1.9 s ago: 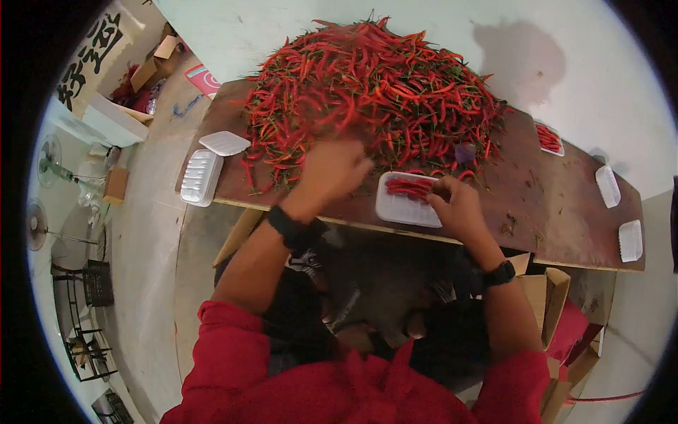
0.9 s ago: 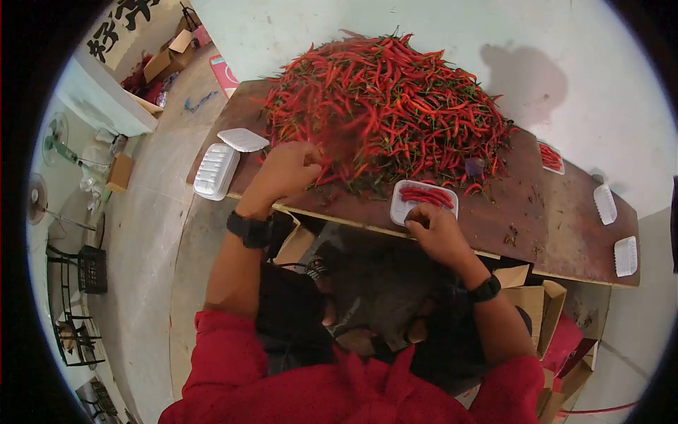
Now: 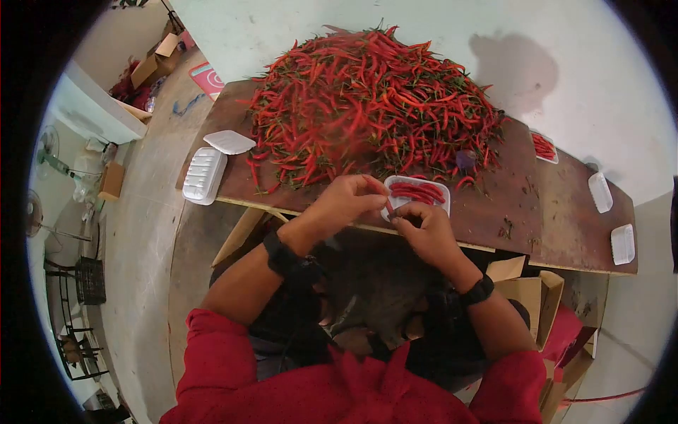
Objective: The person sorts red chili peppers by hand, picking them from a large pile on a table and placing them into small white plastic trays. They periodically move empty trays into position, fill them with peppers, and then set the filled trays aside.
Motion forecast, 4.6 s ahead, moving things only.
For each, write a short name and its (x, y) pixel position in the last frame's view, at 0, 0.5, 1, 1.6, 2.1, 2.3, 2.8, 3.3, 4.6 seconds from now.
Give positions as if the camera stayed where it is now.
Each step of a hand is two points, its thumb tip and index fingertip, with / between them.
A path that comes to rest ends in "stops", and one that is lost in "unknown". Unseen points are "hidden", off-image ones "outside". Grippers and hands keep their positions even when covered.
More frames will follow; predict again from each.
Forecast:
red chili pepper: (389, 206) (394, 215) (381, 197) (415, 197) (421, 196) (423, 197) (419, 197) stops
left hand: (383, 199)/(384, 193) (389, 214)/(394, 202) (384, 201)/(384, 194) (398, 208)/(397, 199) (398, 203)/(400, 195) stops
right hand: (395, 221)/(395, 217) (397, 221)/(399, 223) (387, 249)/(390, 246) (427, 207)/(431, 197) (434, 204)/(436, 196) (439, 203)/(440, 196) (434, 207)/(435, 200) (429, 212)/(427, 202) (429, 213)/(425, 203)

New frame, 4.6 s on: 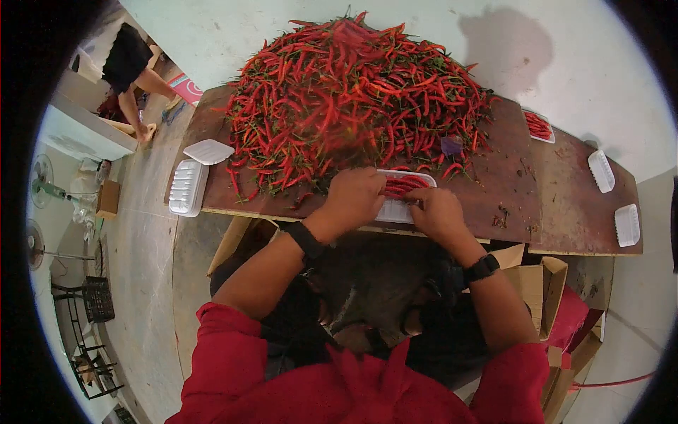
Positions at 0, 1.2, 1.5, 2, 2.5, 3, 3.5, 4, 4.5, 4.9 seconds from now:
red chili pepper: hidden hidden (288, 162) (368, 212) (374, 226) (376, 214) (397, 219) (400, 208) (402, 198) (403, 198)
left hand: (381, 198)/(378, 191) (288, 164)/(284, 161) (287, 158)/(285, 157) (359, 219)/(359, 218) (368, 228)/(369, 224) (374, 215)/(370, 216) (390, 221)/(386, 224) (393, 215)/(394, 209) (382, 199)/(383, 191) (389, 202)/(389, 192)
right hand: (413, 207)/(409, 196) (395, 209)/(395, 202) (392, 211)/(392, 204) (381, 219)/(380, 204) (382, 231)/(387, 226) (387, 244)/(396, 234) (399, 229)/(401, 220) (406, 217)/(408, 207) (416, 206)/(417, 200) (412, 207)/(416, 199)

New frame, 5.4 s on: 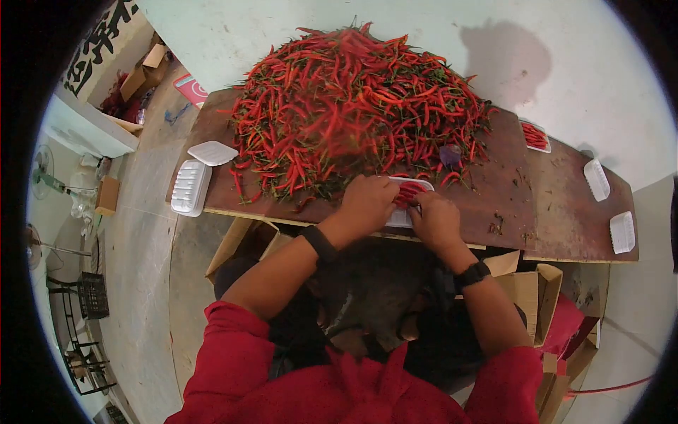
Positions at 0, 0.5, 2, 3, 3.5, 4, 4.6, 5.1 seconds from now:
red chili pepper: (404, 202) (404, 202) (389, 202) (389, 202) (389, 202) (389, 202) hidden hidden
left hand: (392, 206)/(393, 196) (392, 204)/(391, 196) (351, 220)/(351, 214) (328, 171)/(327, 166) (328, 185)/(321, 178) (321, 171)/(312, 164) (370, 226)/(371, 217) (367, 224)/(373, 211)
right hand: (411, 211)/(415, 200) (413, 209)/(417, 199) (381, 230)/(374, 240) (400, 217)/(388, 218) (391, 224)/(386, 226) (387, 224)/(383, 225) (387, 219)/(389, 216) (398, 210)/(397, 208)

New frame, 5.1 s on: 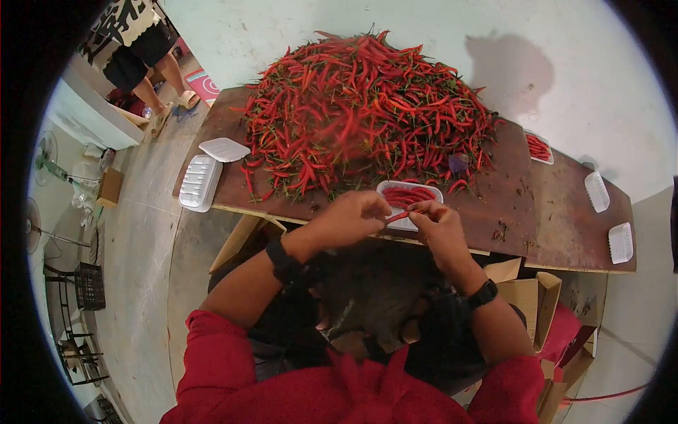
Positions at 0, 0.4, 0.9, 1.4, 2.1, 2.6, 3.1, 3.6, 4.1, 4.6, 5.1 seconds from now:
orange-red chili pepper: (398, 216) (386, 226) (402, 221) (402, 217) (401, 217) (411, 214) (409, 217) (411, 218) (410, 219) (416, 215) (305, 213)
left hand: (380, 226)/(385, 214) (378, 227)/(379, 221) (389, 235)/(386, 230) (383, 226)/(383, 222) (387, 226)/(386, 222) (385, 231)/(393, 232) (387, 228)/(388, 229) (390, 231)/(392, 230) (388, 231)/(388, 232) (386, 242)/(385, 236) (292, 219)/(289, 210)
right hand: (410, 213)/(409, 212) (393, 238)/(395, 234) (414, 216)/(413, 217) (415, 209)/(417, 215) (409, 214)/(411, 222) (410, 217)/(407, 221) (405, 222)/(404, 222) (412, 218)/(407, 223) (409, 219)/(406, 224) (416, 213)/(411, 218) (379, 226)/(377, 228)

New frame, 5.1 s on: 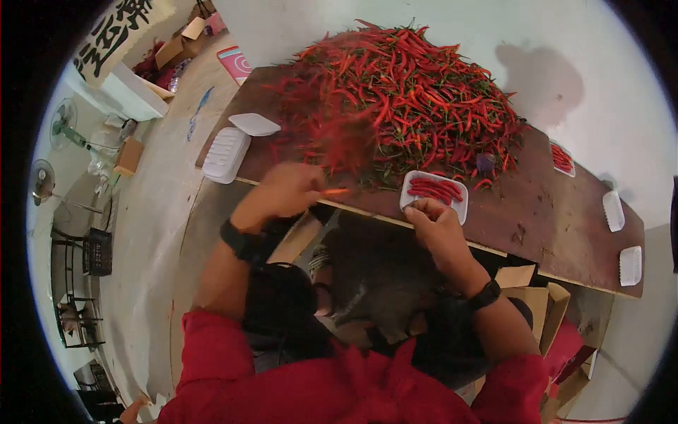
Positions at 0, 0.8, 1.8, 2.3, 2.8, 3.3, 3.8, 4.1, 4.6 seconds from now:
red chili pepper: hidden hidden (411, 204) (417, 222) (411, 216) (426, 225) (439, 213) (444, 202) (442, 202)
left hand: (320, 196)/(318, 188) (339, 163)/(335, 150) (403, 209)/(401, 200) (406, 230)/(410, 222) (405, 221)/(404, 218) (416, 232)/(417, 229) (426, 209)/(429, 203) (440, 201)/(445, 194) (433, 207)/(434, 197)
right hand: (407, 212)/(405, 214) (411, 225)/(409, 232) (424, 215)/(423, 214) (425, 225)/(425, 223) (420, 253)/(427, 244) (429, 234)/(430, 227) (446, 220)/(449, 215) (444, 209)/(443, 207) (447, 209)/(450, 202)

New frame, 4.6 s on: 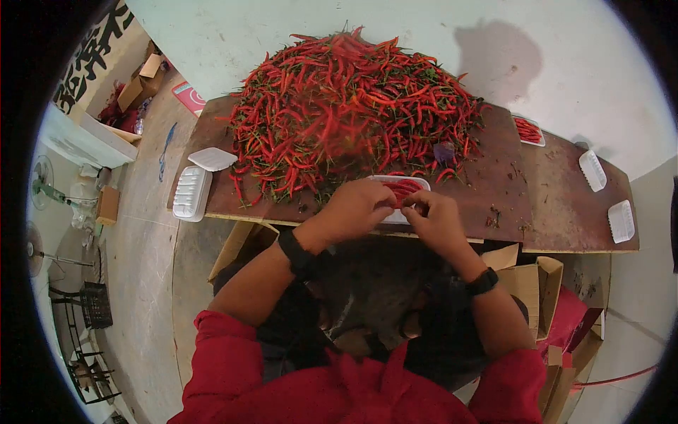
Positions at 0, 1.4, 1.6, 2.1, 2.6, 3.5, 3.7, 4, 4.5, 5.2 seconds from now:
red chili pepper: (399, 204) (395, 203) (395, 203) (394, 203) (384, 203) hidden hidden hidden hidden hidden
left hand: (390, 211)/(390, 200) (378, 206)/(380, 198) (379, 206)/(380, 199) (379, 204)/(380, 198) (306, 179)/(310, 175) (369, 202)/(372, 197) (368, 201)/(371, 199) (290, 163)/(290, 159) (301, 185)/(295, 183) (293, 160)/(290, 161)
right hand: (406, 210)/(409, 201) (405, 213)/(405, 206) (406, 213)/(404, 206) (405, 214)/(402, 206) (405, 210)/(405, 202) (385, 198)/(371, 216) (389, 201)/(375, 217) (391, 206)/(382, 214) (380, 212)/(376, 219) (379, 210)/(371, 220)

